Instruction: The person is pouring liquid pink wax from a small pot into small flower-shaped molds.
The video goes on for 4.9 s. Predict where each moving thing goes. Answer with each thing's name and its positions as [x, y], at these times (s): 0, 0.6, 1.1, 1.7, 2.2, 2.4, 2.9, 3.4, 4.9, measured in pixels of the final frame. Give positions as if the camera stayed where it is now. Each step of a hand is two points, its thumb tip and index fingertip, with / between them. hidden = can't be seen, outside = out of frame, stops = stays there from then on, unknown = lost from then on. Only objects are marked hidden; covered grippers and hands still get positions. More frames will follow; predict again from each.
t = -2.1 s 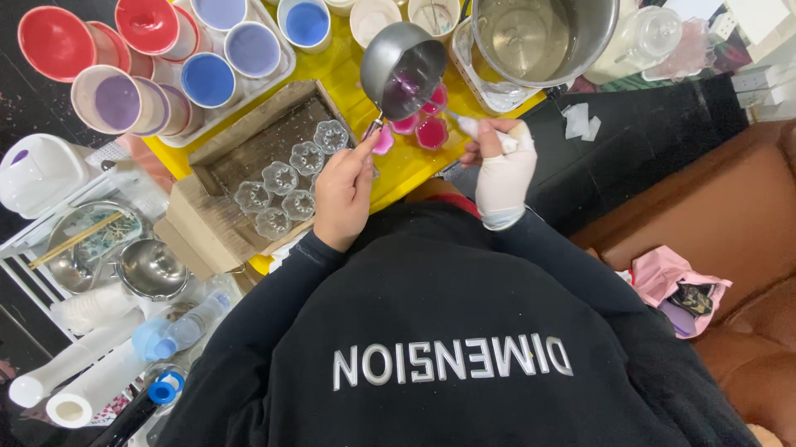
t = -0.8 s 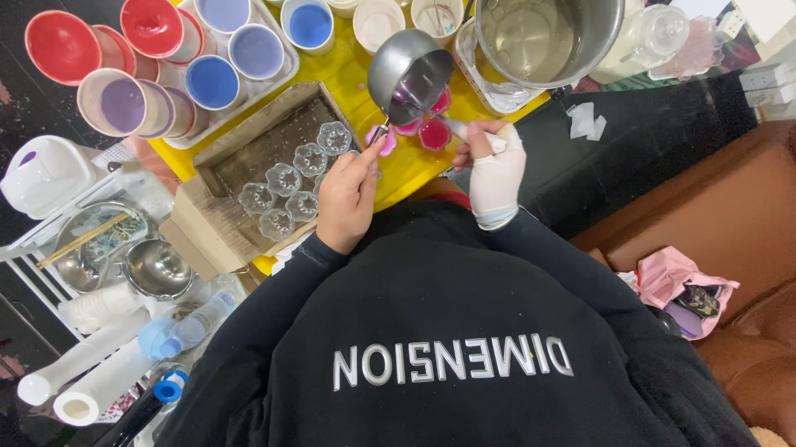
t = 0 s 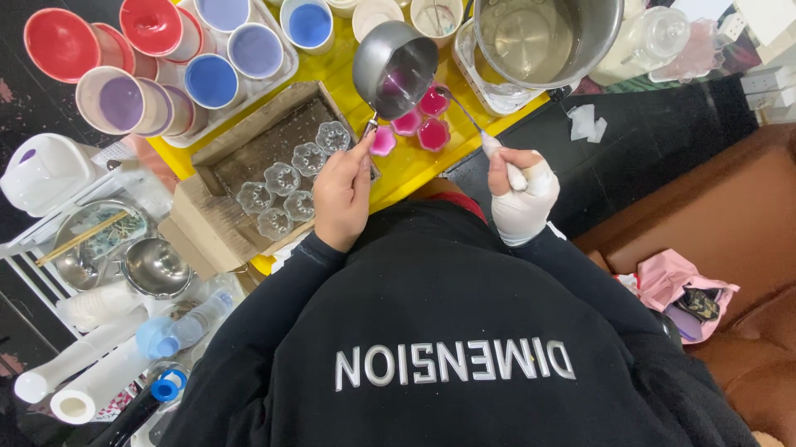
small steel saucepan: [396, 70] [407, 77] [387, 67] [407, 74] [421, 105] [424, 109] [424, 110] [420, 102] [420, 102]
metal spoon with white wrapped handle: [480, 132] [449, 127] [476, 129] [471, 120] [465, 135] [471, 138] [462, 140] [480, 149] [466, 157]
left hand: [367, 160]/[372, 134] [374, 167]/[382, 139] [363, 159]/[366, 132] [369, 168]/[377, 140] [369, 188]/[378, 165] stops
right hand: [494, 157]/[502, 155] [467, 129]/[468, 128] [497, 143]/[500, 141] [479, 141]/[488, 137] [473, 158]/[480, 153] [477, 162]/[485, 157] [470, 168]/[476, 159] [493, 176]/[496, 172] [475, 185]/[477, 177]

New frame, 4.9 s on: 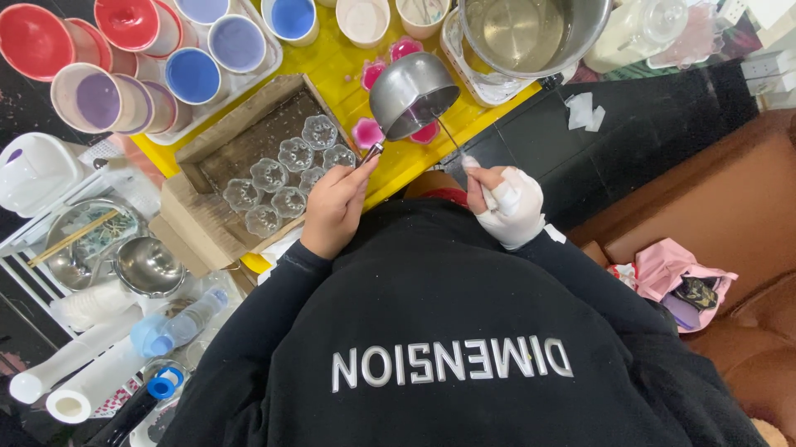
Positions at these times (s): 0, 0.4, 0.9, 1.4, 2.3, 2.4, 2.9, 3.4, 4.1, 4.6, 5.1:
metal spoon with white wrapped handle: [460, 151] [449, 159] [459, 137] [471, 162] [471, 147] [470, 156] [461, 147] [481, 146] [466, 157] [466, 162] [458, 164]
right hand: [470, 180]/[471, 171] [462, 191]/[462, 180] [465, 165]/[465, 155] [476, 186]/[476, 180] [483, 169]/[481, 162] [484, 179]/[481, 171] [479, 170]/[477, 163] [494, 170]/[495, 166] [476, 179]/[477, 175] [475, 183]/[475, 178] [472, 187]/[471, 182]

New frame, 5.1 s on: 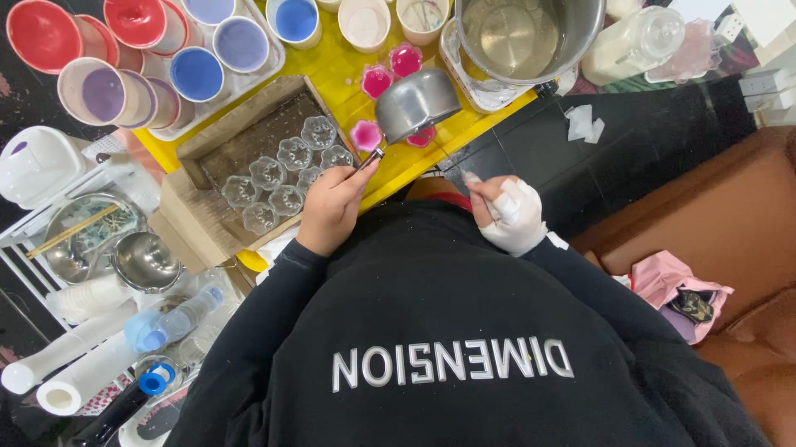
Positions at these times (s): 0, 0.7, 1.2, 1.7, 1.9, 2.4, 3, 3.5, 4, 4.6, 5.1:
small steel saucepan: [417, 106] [422, 108] [424, 110] [425, 111] [424, 108] [424, 109] [405, 94] [394, 88] [381, 96] [386, 62] [381, 50]
metal spoon with white wrapped handle: [460, 168] [474, 168] [469, 152] [475, 144] [470, 152] [474, 151] [470, 164] [489, 144] [497, 104] [489, 107] [510, 44]
left hand: [363, 187]/[373, 164] [365, 189]/[376, 167] [365, 189]/[377, 167] [366, 190]/[378, 168] [366, 188]/[378, 167] [367, 189]/[379, 167] [354, 178]/[361, 154] [345, 174]/[351, 145] [303, 168]/[321, 146] [317, 152]/[334, 126] [315, 145]/[333, 118]
right hand: [474, 191]/[473, 186] [489, 190]/[487, 184] [484, 175]/[483, 169] [485, 167]/[487, 159] [484, 175]/[484, 169] [486, 175]/[488, 168] [489, 187]/[488, 181] [520, 176]/[520, 168] [535, 133]/[537, 124] [533, 128]/[532, 120] [561, 67]/[555, 53]

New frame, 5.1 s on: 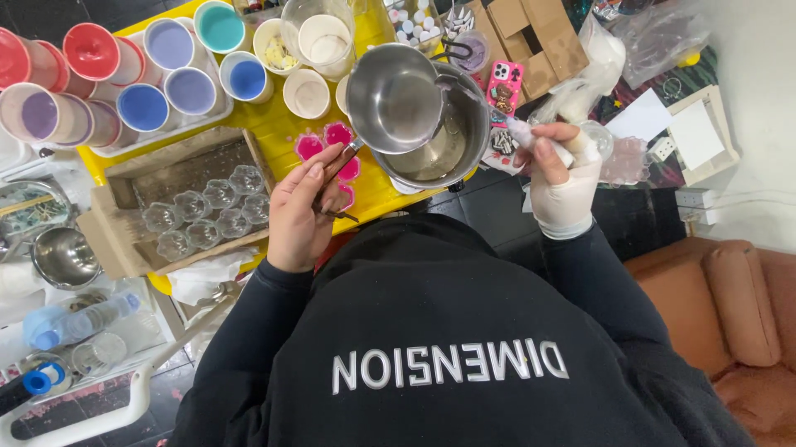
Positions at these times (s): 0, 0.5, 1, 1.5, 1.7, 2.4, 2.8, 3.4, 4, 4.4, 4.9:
metal spoon with white wrapped handle: [504, 118] [496, 133] [497, 138] [501, 144] [502, 145] [489, 144] [485, 122] [500, 111] [498, 95] [494, 109] [485, 115]
left hand: [316, 168]/[337, 146] [314, 166]/[334, 144] [311, 167]/[334, 144] [313, 167]/[331, 143] [316, 169]/[331, 144] [334, 181]/[341, 157] [343, 186]/[347, 159] [340, 183]/[344, 158] [322, 178]/[342, 159] [323, 175]/[345, 156] [327, 185]/[344, 162]
right hand: [543, 147]/[538, 134] [543, 156]/[537, 146] [541, 162]/[538, 152] [550, 159]/[542, 152] [555, 159]/[545, 153] [519, 170]/[519, 159] [509, 150]/[510, 140] [535, 141]/[538, 133] [549, 112]/[543, 103] [539, 120]/[529, 114] [524, 139]/[526, 128]

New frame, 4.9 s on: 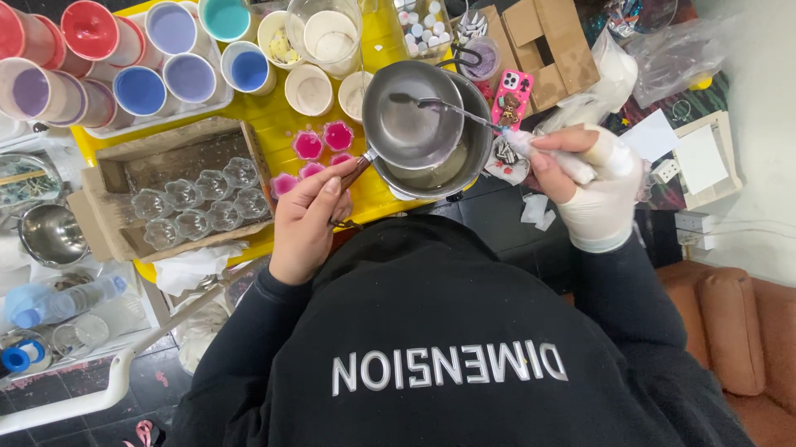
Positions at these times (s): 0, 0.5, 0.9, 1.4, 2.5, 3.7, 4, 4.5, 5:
small steel saucepan: [413, 114] [407, 113] [412, 111] [411, 109] [412, 110] [407, 90] [414, 90] [416, 82] [429, 85]
metal spoon with white wrapped handle: [500, 129] [512, 131] [533, 105] [517, 99] [544, 121] [485, 146] [479, 166] [476, 157] [520, 127]
left hand: [336, 183]/[355, 161] [330, 183]/[349, 161] [332, 178]/[351, 157] [327, 174]/[349, 157] [329, 176]/[351, 158] [341, 178]/[351, 154] [346, 178]/[359, 153] [355, 175]/[364, 149] [352, 162]/[372, 141]
right hand: [535, 156]/[539, 145] [545, 153]/[549, 144] [576, 118]/[580, 120] [568, 114]/[559, 106] [602, 141]/[600, 133] [515, 181]/[521, 175] [496, 196]/[502, 191] [495, 194]/[503, 193] [554, 156]/[563, 156]

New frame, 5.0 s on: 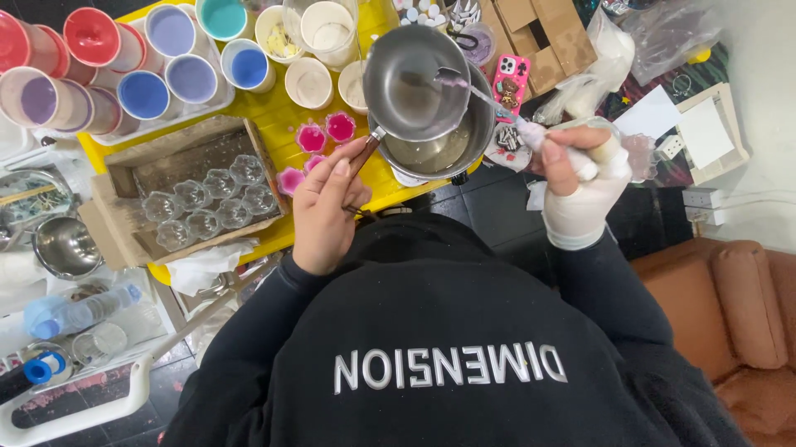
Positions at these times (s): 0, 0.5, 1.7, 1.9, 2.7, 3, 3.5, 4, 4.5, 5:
small steel saucepan: [417, 82] [426, 92] [418, 89] [413, 94] [416, 95] [414, 92] [400, 91] [411, 99] [406, 96] [416, 96]
metal spoon with white wrapped handle: [512, 118] [491, 148] [481, 152] [485, 163] [489, 131] [482, 140] [487, 163] [494, 177] [515, 189] [520, 138]
left hand: [343, 165]/[362, 142] [342, 160]/[365, 141] [345, 168]/[365, 147] [340, 169]/[358, 149] [350, 180]/[365, 155] [347, 177]/[363, 154] [321, 161]/[345, 145] [324, 163]/[349, 147] [325, 163]/[348, 145] [340, 173]/[361, 155]
right hand: [549, 146]/[558, 145] [528, 169]/[534, 163] [497, 176]/[497, 181] [505, 188]/[498, 189] [527, 135]/[534, 133] [497, 169]/[503, 161] [506, 187]/[501, 191] [512, 198]/[509, 204] [531, 208]/[531, 214] [558, 162]/[568, 157]

